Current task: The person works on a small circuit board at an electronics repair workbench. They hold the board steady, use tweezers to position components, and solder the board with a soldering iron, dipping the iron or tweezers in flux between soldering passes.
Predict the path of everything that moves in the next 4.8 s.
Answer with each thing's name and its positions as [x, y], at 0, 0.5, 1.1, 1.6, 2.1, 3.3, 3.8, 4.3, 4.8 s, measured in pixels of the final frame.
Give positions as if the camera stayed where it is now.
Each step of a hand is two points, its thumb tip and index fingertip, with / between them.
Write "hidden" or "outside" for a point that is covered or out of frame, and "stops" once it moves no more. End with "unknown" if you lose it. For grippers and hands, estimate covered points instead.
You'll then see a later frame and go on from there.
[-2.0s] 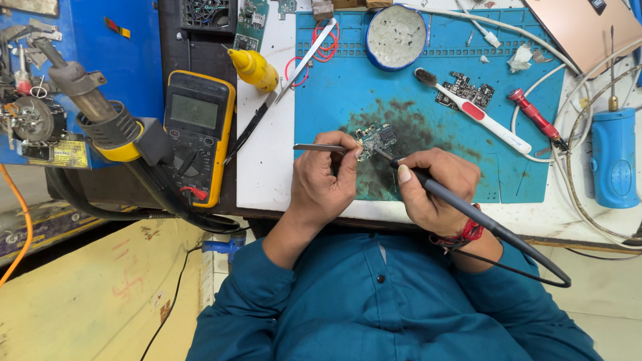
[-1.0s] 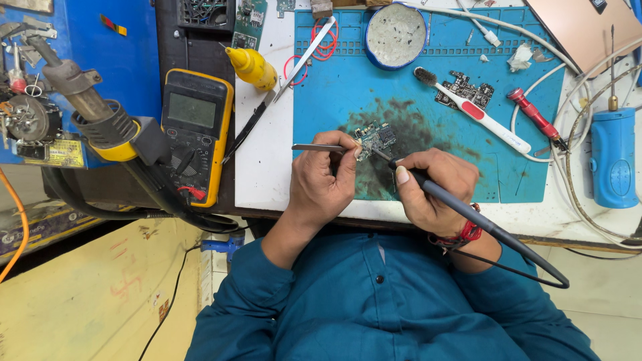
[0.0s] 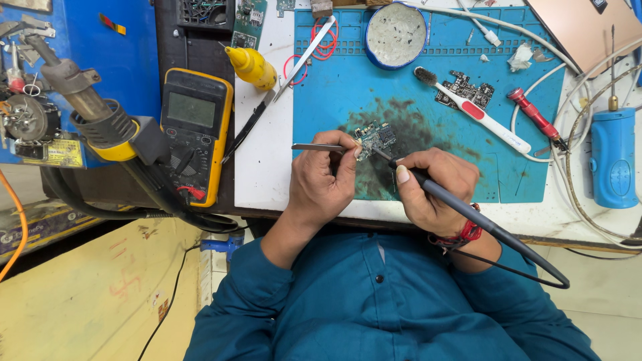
grey soldering iron: [443, 196] [445, 196] [453, 184] [448, 183] stops
right hand: [400, 165]/[403, 163] [401, 165]/[404, 164] [403, 163]/[414, 154] [398, 160]/[408, 158] stops

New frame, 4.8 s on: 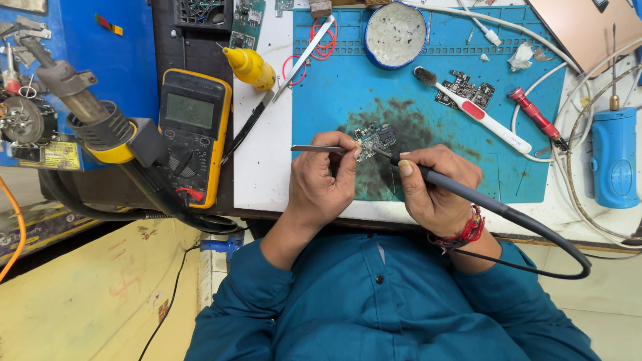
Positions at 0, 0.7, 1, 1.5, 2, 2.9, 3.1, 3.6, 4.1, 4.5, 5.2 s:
grey soldering iron: [448, 183] [449, 183] [449, 183] [449, 184] [447, 184] [408, 170] [395, 168] [423, 173] [451, 194] [446, 196] [445, 196]
right hand: [403, 158]/[407, 159] [403, 158]/[407, 159] [402, 158]/[407, 158] [402, 158]/[407, 158] [402, 158]/[406, 158] [389, 156]/[390, 132] [378, 161]/[378, 134] [392, 160]/[415, 138] [410, 162]/[411, 162] [403, 164]/[405, 167] [402, 164]/[404, 166]

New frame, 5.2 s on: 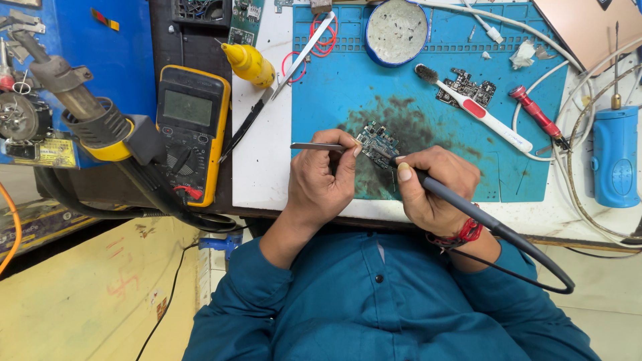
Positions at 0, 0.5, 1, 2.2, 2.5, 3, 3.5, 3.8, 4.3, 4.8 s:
grey soldering iron: [445, 195] [449, 193] [445, 194] [403, 153] [403, 153] [407, 155] [415, 154] [416, 156] [424, 155] [424, 156]
metal tweezers: [325, 146] [325, 148] [326, 147] [329, 74] [338, 53] [344, 56] [334, 53] [343, 55] [333, 53] [322, 58]
small green circuit board: [377, 144] [377, 145] [377, 145] [378, 127] [377, 124] [377, 126] stops
left hand: [356, 147]/[350, 141] [356, 147]/[350, 141] [359, 146]/[353, 142] [366, 78]/[361, 64] [369, 51]/[365, 39] [371, 54]/[369, 45] [364, 49]/[363, 42] [370, 52]/[370, 43] [364, 51]/[363, 43] [359, 53]/[357, 47]
right hand: [402, 162]/[405, 165] [407, 162]/[410, 164] [404, 161]/[406, 165] [390, 145]/[390, 117] [385, 146]/[392, 115] [381, 149]/[395, 117] [385, 145]/[399, 116] [384, 146]/[401, 116] [395, 144]/[414, 113] [402, 139]/[423, 114]

